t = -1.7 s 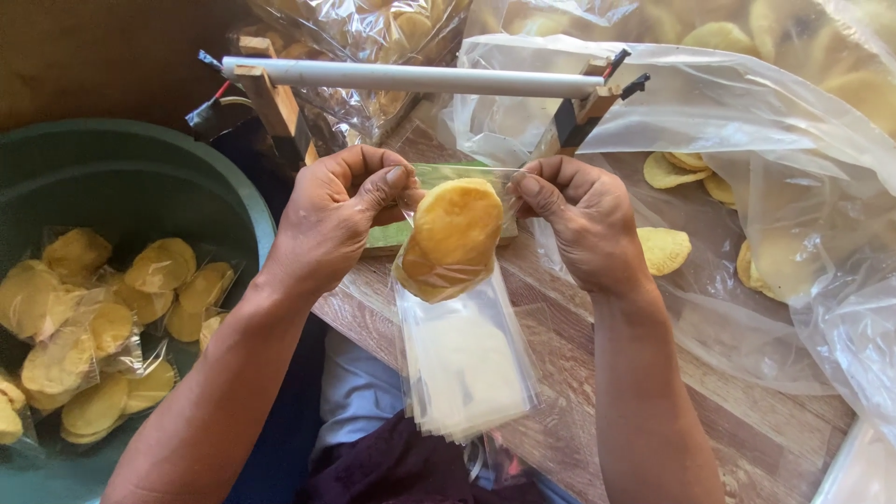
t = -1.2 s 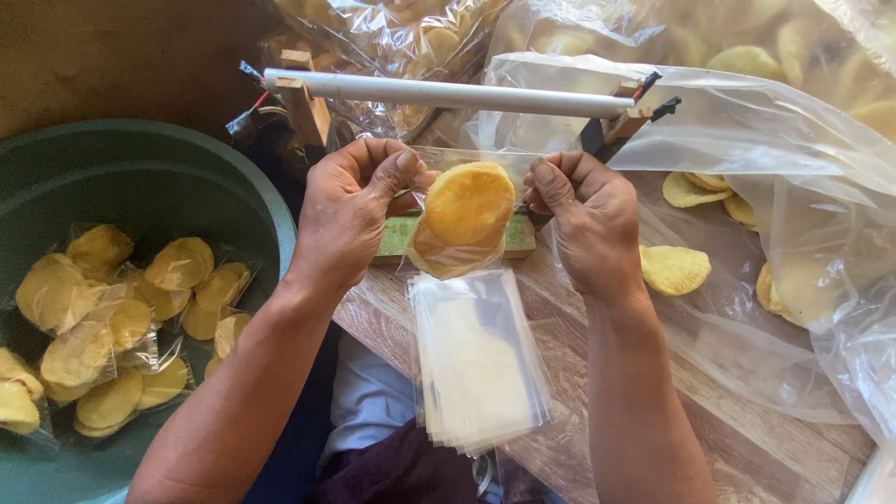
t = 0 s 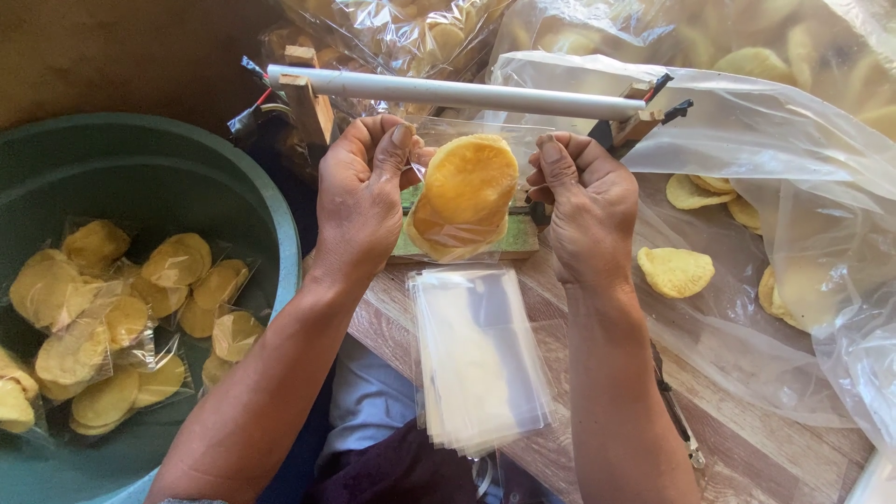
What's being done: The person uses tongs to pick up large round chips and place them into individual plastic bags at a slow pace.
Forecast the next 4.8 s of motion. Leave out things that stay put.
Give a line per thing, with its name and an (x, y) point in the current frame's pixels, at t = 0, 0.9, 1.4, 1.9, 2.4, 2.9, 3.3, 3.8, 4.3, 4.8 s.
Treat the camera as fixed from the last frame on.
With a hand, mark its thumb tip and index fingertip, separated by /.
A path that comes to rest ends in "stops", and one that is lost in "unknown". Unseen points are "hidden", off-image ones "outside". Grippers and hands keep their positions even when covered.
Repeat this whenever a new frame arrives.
small clear bag filled with chips: (463, 192) (464, 186) (462, 185) (461, 184) (463, 187) (471, 208) (515, 265) (522, 308) (551, 357) (532, 366)
left hand: (403, 128)/(413, 135) (403, 118)/(410, 124) (402, 117)/(409, 123) (401, 116)/(407, 122) (407, 117)/(411, 122) (416, 146)/(421, 147) (479, 219)/(476, 212) (516, 275)/(500, 286) (551, 328)/(532, 333) (523, 311)/(507, 325)
right hand: (546, 140)/(539, 145) (548, 132)/(545, 135) (549, 131)/(545, 131) (548, 129)/(545, 131) (550, 137)/(547, 138) (560, 167)/(554, 168) (595, 239)/(591, 238) (646, 314)/(651, 297) (583, 336)/(577, 335) (657, 340)/(643, 339)

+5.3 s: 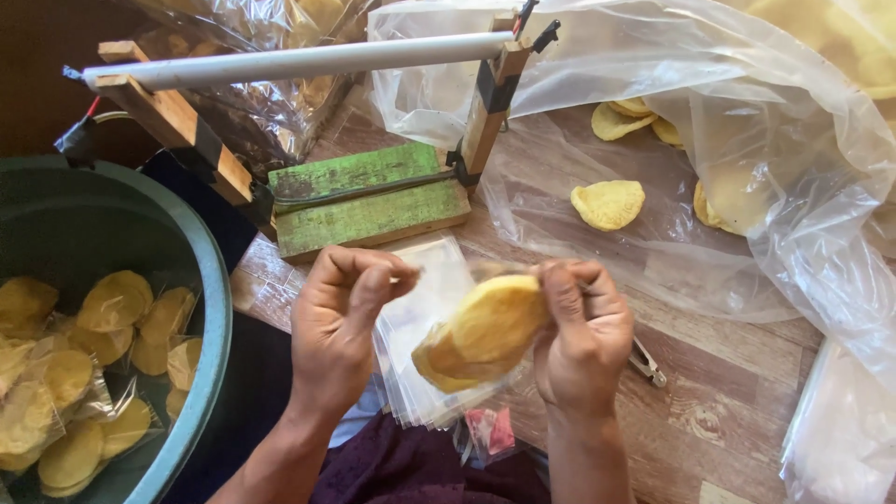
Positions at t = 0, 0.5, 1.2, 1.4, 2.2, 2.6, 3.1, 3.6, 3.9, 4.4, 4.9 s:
small clear bag filled with chips: (484, 330) (410, 342) (206, 281) stops
small clear plastic bag: (487, 431) (487, 431) (487, 431) (487, 431) (498, 304) (486, 308) (488, 306) (487, 314) (497, 323) stops
small metal tongs: (641, 358) (641, 358) (641, 358) (641, 358) (641, 358) (641, 358) (641, 358) (641, 358) (641, 358) (622, 326) (723, 270)
left hand: (380, 270)/(390, 276) (416, 364)/(407, 325) (123, 330)/(178, 294) (360, 332)/(359, 304) (503, 387)/(506, 379) (483, 357)/(478, 355) (518, 365)/(489, 361) (498, 344)/(509, 342) (496, 349)/(519, 335) (496, 346)/(523, 324) (500, 352)/(526, 332)
right hand: (556, 277)/(555, 281) (571, 309)/(572, 292) (543, 355)/(555, 329) (524, 361)/(553, 332) (534, 308)/(543, 290) (566, 323)/(548, 296) (524, 347)/(524, 338) (511, 338)/(513, 328) (548, 350)/(551, 319) (617, 361)/(637, 334) (706, 287)/(735, 287)

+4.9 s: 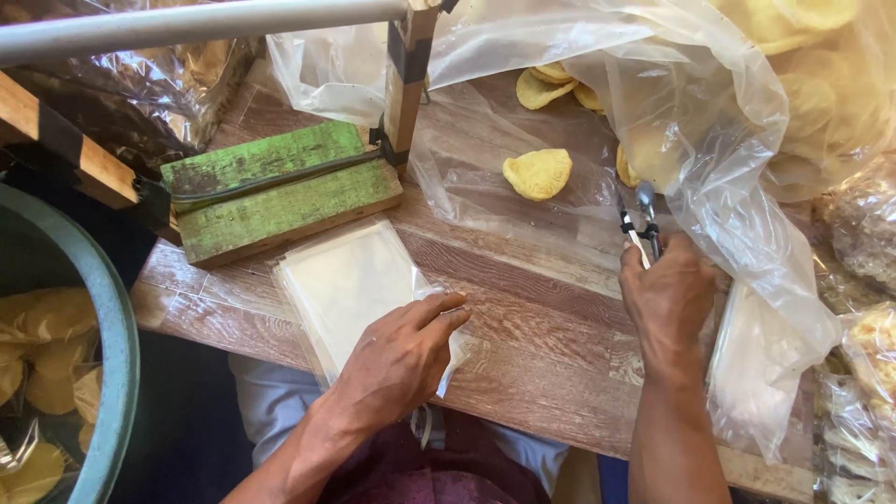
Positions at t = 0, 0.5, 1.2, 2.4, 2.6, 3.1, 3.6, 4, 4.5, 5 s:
small metal tongs: (643, 232) (671, 226) (663, 233) (721, 235) (722, 216) (694, 210) (633, 218) (600, 238) (574, 198) (679, 230)
pale yellow round chip: hidden (657, 176) (657, 176) (657, 176) (657, 176) (641, 179) (576, 174) (579, 172) (579, 164) (630, 183)
golden orange round chip: (631, 162) (631, 162) (631, 162) (631, 162) (631, 162) (628, 155) (563, 136) stops
curled yellow chip: (538, 174) (538, 174) (538, 174) (538, 174) (538, 174) (538, 174) (520, 170) (510, 176) stops
left hand: (441, 337)/(465, 314) (438, 338)/(463, 314) (442, 340)/(463, 317) (446, 345)/(468, 321) (450, 348)/(471, 324) (448, 346)/(470, 322) (447, 351)/(471, 325) stops
right hand: (631, 248)/(656, 245) (667, 240)/(686, 236) (655, 249)/(686, 223) (730, 251)/(739, 247) (725, 232)/(738, 233) (692, 224)/(704, 231) (638, 237)/(648, 218) (593, 257)/(616, 242) (561, 218)/(596, 190) (681, 255)/(703, 250)

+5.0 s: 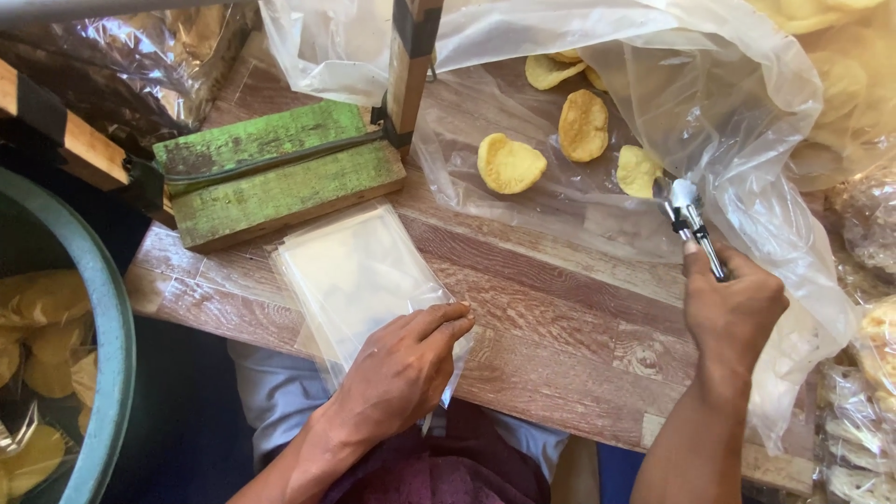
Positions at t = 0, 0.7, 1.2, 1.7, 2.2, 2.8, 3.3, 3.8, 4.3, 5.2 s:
small metal tongs: (687, 221) (678, 197) (642, 210) (612, 239) (619, 229) (619, 234) (619, 216) (608, 205) (614, 210) (619, 225)
pale yellow round chip: (638, 171) (612, 163) (604, 156) (604, 156) (604, 155) (609, 155) (613, 145) (615, 136) (617, 145) (614, 158)
right hand: (689, 247)/(712, 242) (691, 206)/(690, 219) (665, 223)/(636, 235) (629, 255)/(620, 264) (632, 249)/(623, 254) (632, 253)/(621, 256) (629, 231)/(622, 245) (614, 216)/(601, 223) (633, 229)/(601, 229) (626, 251)/(605, 249)

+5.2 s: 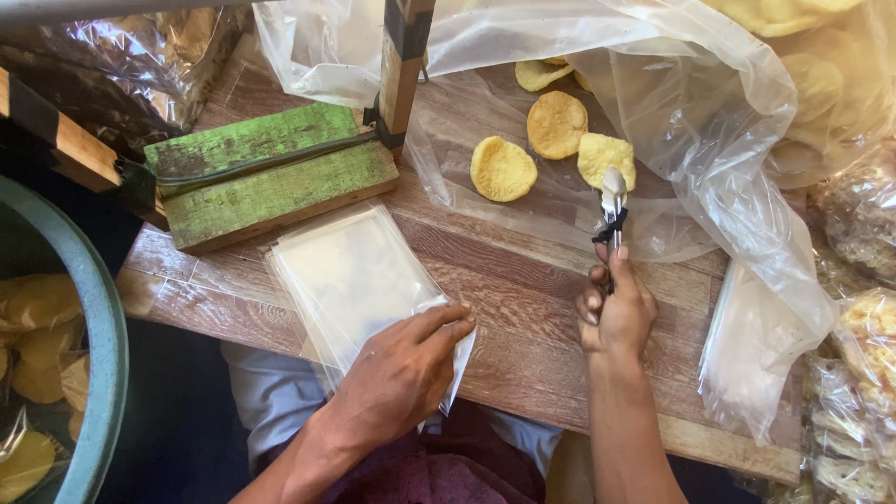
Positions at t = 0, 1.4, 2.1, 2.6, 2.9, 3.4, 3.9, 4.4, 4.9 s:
small clear plastic bag: (437, 319) (450, 295) (429, 318) (456, 310) (463, 316) (422, 321) (374, 303) (405, 344) (400, 346)
small metal tongs: (612, 227) (545, 396) (518, 382) (498, 347) (508, 347) (467, 342) (629, 274) (607, 181) (607, 176)
pale yellow round chip: (606, 162) (487, 326) (440, 316) (436, 277) (429, 283) (380, 297) (340, 284) (370, 311) (369, 311)
left hand: (454, 353)/(471, 323) (443, 340)/(489, 306) (499, 397)/(541, 383) (506, 420)/(537, 432) (386, 355)/(336, 285) (388, 284)/(344, 233) (306, 259)/(308, 228) (336, 282)/(360, 254) (336, 284)/(363, 254)
right hand: (620, 252)/(599, 251) (565, 431)/(565, 398) (535, 402)/(515, 390) (522, 388)/(524, 347) (513, 384)/(539, 346) (486, 366)/(492, 342) (641, 308)/(652, 278) (615, 200)/(625, 178) (609, 200)/(631, 175)

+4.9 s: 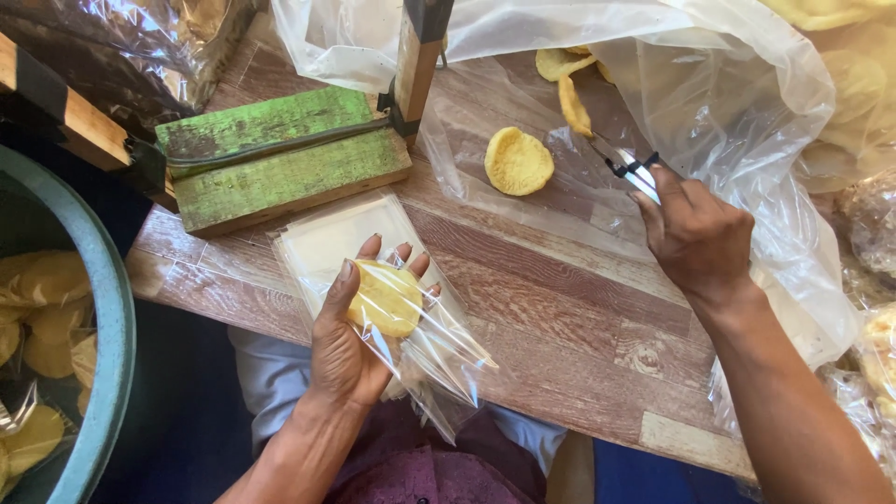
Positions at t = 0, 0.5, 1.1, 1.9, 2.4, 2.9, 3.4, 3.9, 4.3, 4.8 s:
small clear plastic bag: (413, 333) (401, 312) (401, 297) (397, 301) (422, 312) (425, 314) (399, 300) (381, 299) (385, 306) (388, 309)
small metal tongs: (633, 168) (659, 348) (595, 436) (551, 430) (502, 398) (476, 388) (450, 385) (617, 319) (594, 218) (570, 208)
pale yellow round chip: (382, 297) (355, 266) (348, 254) (350, 261) (382, 272) (377, 252) (368, 261) (333, 253) (340, 259) (342, 263)
golden orange round chip: (574, 106) (602, 263) (526, 366) (476, 366) (440, 324) (419, 306) (407, 296) (358, 276) (361, 286) (367, 290)
left hand: (350, 268)/(377, 239) (286, 238)/(348, 213) (255, 237)/(335, 204) (273, 245)/(336, 202) (328, 269)/(377, 209) (338, 269)/(375, 205) (386, 295)/(380, 215) (307, 257)/(332, 214) (314, 266)/(339, 223) (322, 267)/(348, 221)
right hand: (634, 193)/(658, 168) (693, 389)/(662, 394) (628, 463)/(599, 425) (582, 458)/(553, 422) (528, 421)/(503, 403) (503, 413)/(486, 400) (478, 413)/(458, 383) (648, 360)/(626, 345) (618, 239)/(600, 247) (594, 220)/(578, 233)

